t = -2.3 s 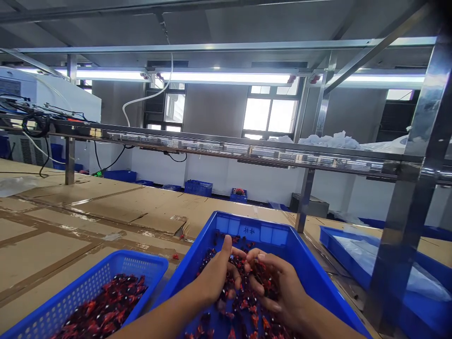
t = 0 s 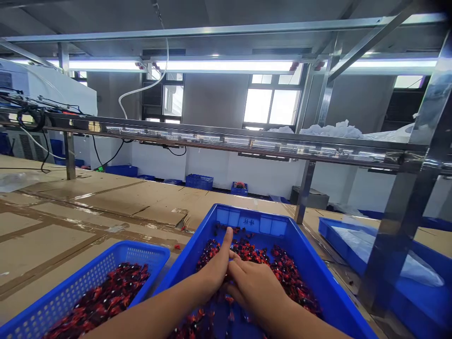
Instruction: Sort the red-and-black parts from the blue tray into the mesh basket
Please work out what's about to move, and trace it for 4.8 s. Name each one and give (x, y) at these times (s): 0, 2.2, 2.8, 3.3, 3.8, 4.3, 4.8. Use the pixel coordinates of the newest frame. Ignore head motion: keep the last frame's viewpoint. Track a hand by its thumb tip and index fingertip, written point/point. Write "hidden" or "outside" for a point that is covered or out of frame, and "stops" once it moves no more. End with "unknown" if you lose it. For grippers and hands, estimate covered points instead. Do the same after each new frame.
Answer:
small red-and-black part: hidden hidden hidden (230, 257) (244, 244) (250, 250) (246, 250)
right hand: (228, 283)/(226, 276) (141, 274)/(149, 266) (221, 292)/(214, 276) (235, 268)/(228, 256) (252, 249)/(243, 237) (255, 249)/(252, 257) (253, 251)/(245, 240)

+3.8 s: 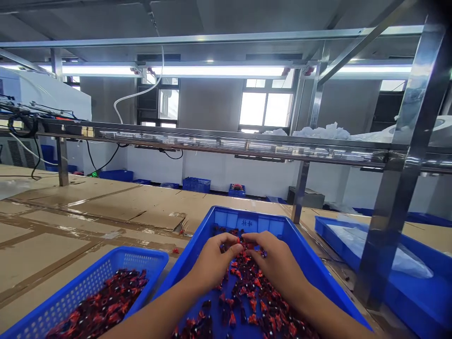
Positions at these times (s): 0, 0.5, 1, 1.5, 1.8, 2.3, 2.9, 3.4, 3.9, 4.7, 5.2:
small red-and-black part: (242, 245) (248, 251) (244, 251) (263, 243) (242, 258) (241, 247) (253, 252) (237, 254) (242, 252) (249, 253) (252, 248)
left hand: (243, 244)/(243, 245) (244, 245)/(244, 241) (243, 246)/(248, 242) (232, 255)/(240, 230) (243, 258)/(243, 227) (249, 258)/(245, 226) (228, 267)/(240, 249) (239, 254)/(240, 242) (242, 248)/(241, 236) (251, 265)/(250, 240) (245, 256)/(249, 239)
right hand: (250, 250)/(241, 238) (253, 249)/(251, 258) (251, 250)/(243, 240) (265, 240)/(263, 238) (246, 258)/(241, 252) (248, 247)/(240, 244) (253, 247)/(254, 257) (238, 261)/(240, 263) (245, 251)/(246, 256) (247, 246)/(253, 261) (253, 240)/(255, 250)

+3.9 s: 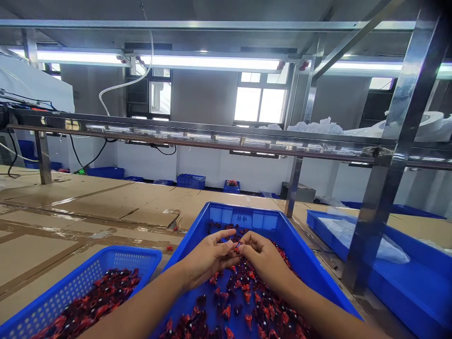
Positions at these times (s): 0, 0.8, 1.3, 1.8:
small red-and-black part: (237, 248) (244, 248) (247, 243) (243, 246)
left hand: (237, 243)/(236, 231) (246, 260)/(245, 235) (240, 251)/(244, 235) (239, 255)/(242, 231)
right hand: (240, 247)/(241, 252) (242, 241)/(248, 256) (248, 236)/(250, 245) (247, 244)/(244, 246)

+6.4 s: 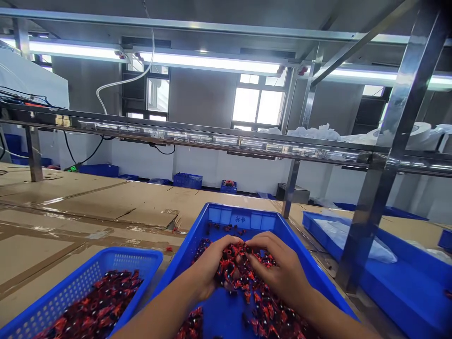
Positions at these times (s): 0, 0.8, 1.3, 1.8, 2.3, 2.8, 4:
handful of red-and-black parts: (230, 266) (237, 271) (236, 271) (236, 270) (236, 268) (236, 274) (239, 269)
right hand: (253, 253)/(246, 247) (252, 260)/(249, 262) (249, 257)/(246, 253) (252, 260)/(245, 254) (256, 259)/(252, 255) (251, 268)/(241, 258) (259, 242)/(260, 253)

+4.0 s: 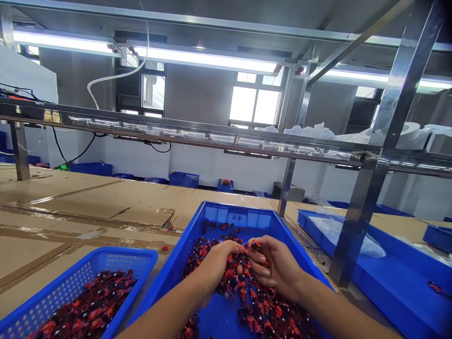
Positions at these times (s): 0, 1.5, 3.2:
left hand: (237, 247)/(245, 249) (231, 240)/(237, 243) (233, 248)/(239, 248)
right hand: (255, 239)/(257, 250) (242, 250)/(245, 264) (234, 262)/(240, 273)

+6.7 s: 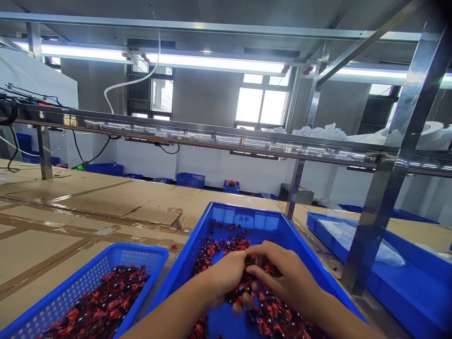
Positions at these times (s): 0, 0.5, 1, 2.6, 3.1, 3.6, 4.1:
handful of red-and-black parts: hidden (246, 282) (243, 266) hidden hidden hidden hidden
right hand: (251, 269)/(246, 257) (257, 255)/(262, 257) (257, 242)/(253, 244) unknown

